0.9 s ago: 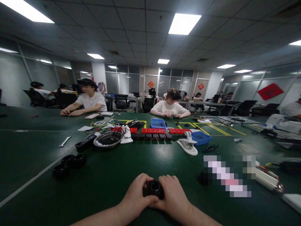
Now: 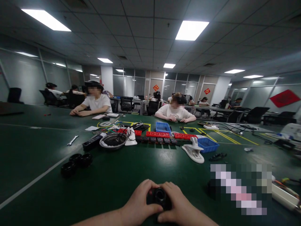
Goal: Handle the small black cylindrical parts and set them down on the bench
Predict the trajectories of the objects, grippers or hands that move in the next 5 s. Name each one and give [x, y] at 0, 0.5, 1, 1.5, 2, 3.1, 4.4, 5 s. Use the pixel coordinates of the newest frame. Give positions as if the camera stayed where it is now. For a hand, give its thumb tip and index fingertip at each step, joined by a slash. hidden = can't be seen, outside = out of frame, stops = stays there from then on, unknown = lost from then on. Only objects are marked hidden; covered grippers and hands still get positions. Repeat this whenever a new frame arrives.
left hand: [158, 211]/[159, 194] [158, 211]/[157, 193] [159, 213]/[163, 193] [160, 206]/[159, 196] [159, 210]/[165, 196] [159, 203]/[163, 189] [160, 203]/[160, 189] [158, 207]/[164, 192]
right hand: [159, 225]/[157, 194] [157, 212]/[163, 199] [165, 219]/[159, 201] [153, 218]/[164, 199] [166, 216]/[163, 203] [165, 213]/[160, 198] [158, 212]/[165, 199] [165, 217]/[163, 201]

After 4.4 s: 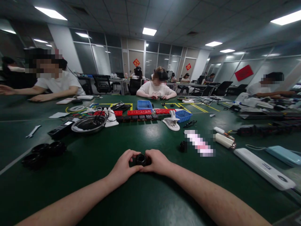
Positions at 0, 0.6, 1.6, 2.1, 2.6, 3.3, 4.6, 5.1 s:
left hand: [141, 165]/[142, 155] [140, 168]/[144, 157] [139, 169]/[139, 159] [142, 166]/[144, 155] [142, 168]/[140, 156] [145, 174]/[146, 160] [141, 168]/[139, 158] [142, 167]/[142, 156]
right hand: [140, 171]/[146, 161] [146, 173]/[144, 163] [140, 174]/[145, 162] [148, 171]/[141, 160] [142, 170]/[147, 162] [147, 176]/[145, 167] [139, 171]/[145, 161] [141, 177]/[145, 161]

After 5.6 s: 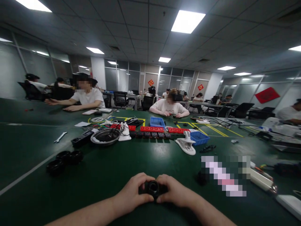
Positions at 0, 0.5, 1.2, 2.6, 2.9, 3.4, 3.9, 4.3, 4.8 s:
left hand: [153, 199]/[156, 183] [154, 197]/[157, 183] [151, 198]/[154, 186] [153, 197]/[158, 183] [153, 200]/[157, 185] [155, 201]/[154, 189] [156, 203]/[157, 189] [154, 202]/[156, 188] [154, 199]/[158, 184]
right hand: [158, 205]/[157, 192] [155, 215]/[152, 184] [150, 206]/[159, 191] [157, 211]/[154, 188] [160, 207]/[157, 192] [151, 215]/[160, 195] [162, 210]/[157, 196] [157, 210]/[159, 194] [157, 210]/[155, 193]

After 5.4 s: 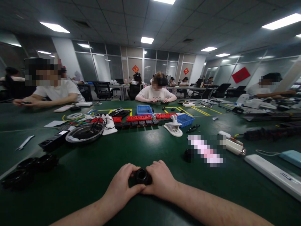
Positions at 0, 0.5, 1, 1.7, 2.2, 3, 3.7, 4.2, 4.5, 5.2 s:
left hand: [141, 185]/[139, 174] [141, 186]/[145, 172] [141, 182]/[140, 173] [141, 186]/[143, 173] [140, 182]/[142, 168] [140, 182]/[140, 172] [140, 185]/[141, 174] [140, 185]/[145, 170] [140, 188]/[145, 174] [139, 186]/[142, 171]
right hand: [138, 192]/[148, 180] [147, 190]/[144, 179] [136, 194]/[145, 175] [144, 192]/[145, 178] [139, 196]/[141, 173] [136, 194]/[144, 173] [140, 194]/[146, 176] [146, 191]/[141, 177] [144, 195]/[146, 178] [146, 189]/[143, 179]

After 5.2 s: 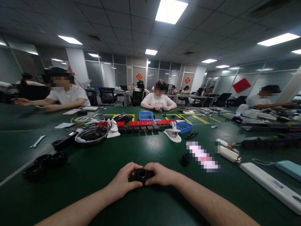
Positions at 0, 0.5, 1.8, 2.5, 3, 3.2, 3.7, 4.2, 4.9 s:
right hand: [146, 187]/[144, 179] [138, 188]/[147, 174] [147, 191]/[146, 179] [137, 190]/[147, 178] [149, 184]/[140, 167] [149, 183]/[141, 175] [143, 190]/[147, 176] [146, 191]/[143, 178] [136, 189]/[147, 175]

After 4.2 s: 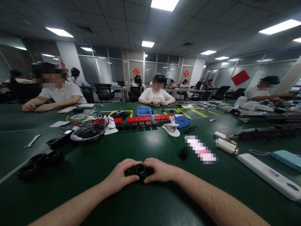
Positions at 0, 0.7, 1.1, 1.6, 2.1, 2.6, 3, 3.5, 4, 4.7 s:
left hand: [139, 176]/[143, 164] [140, 175]/[139, 166] [139, 175]/[144, 162] [141, 181]/[139, 172] [140, 176]/[143, 164] [139, 178]/[142, 167] [140, 174]/[140, 163] [141, 178]/[141, 166] [140, 177]/[140, 163] [142, 179]/[140, 167]
right hand: [145, 186]/[142, 173] [135, 184]/[146, 170] [147, 181]/[142, 173] [142, 189]/[145, 172] [141, 186]/[140, 170] [143, 185]/[146, 172] [138, 180]/[140, 166] [143, 182]/[145, 171] [138, 181]/[140, 166] [144, 183]/[145, 172]

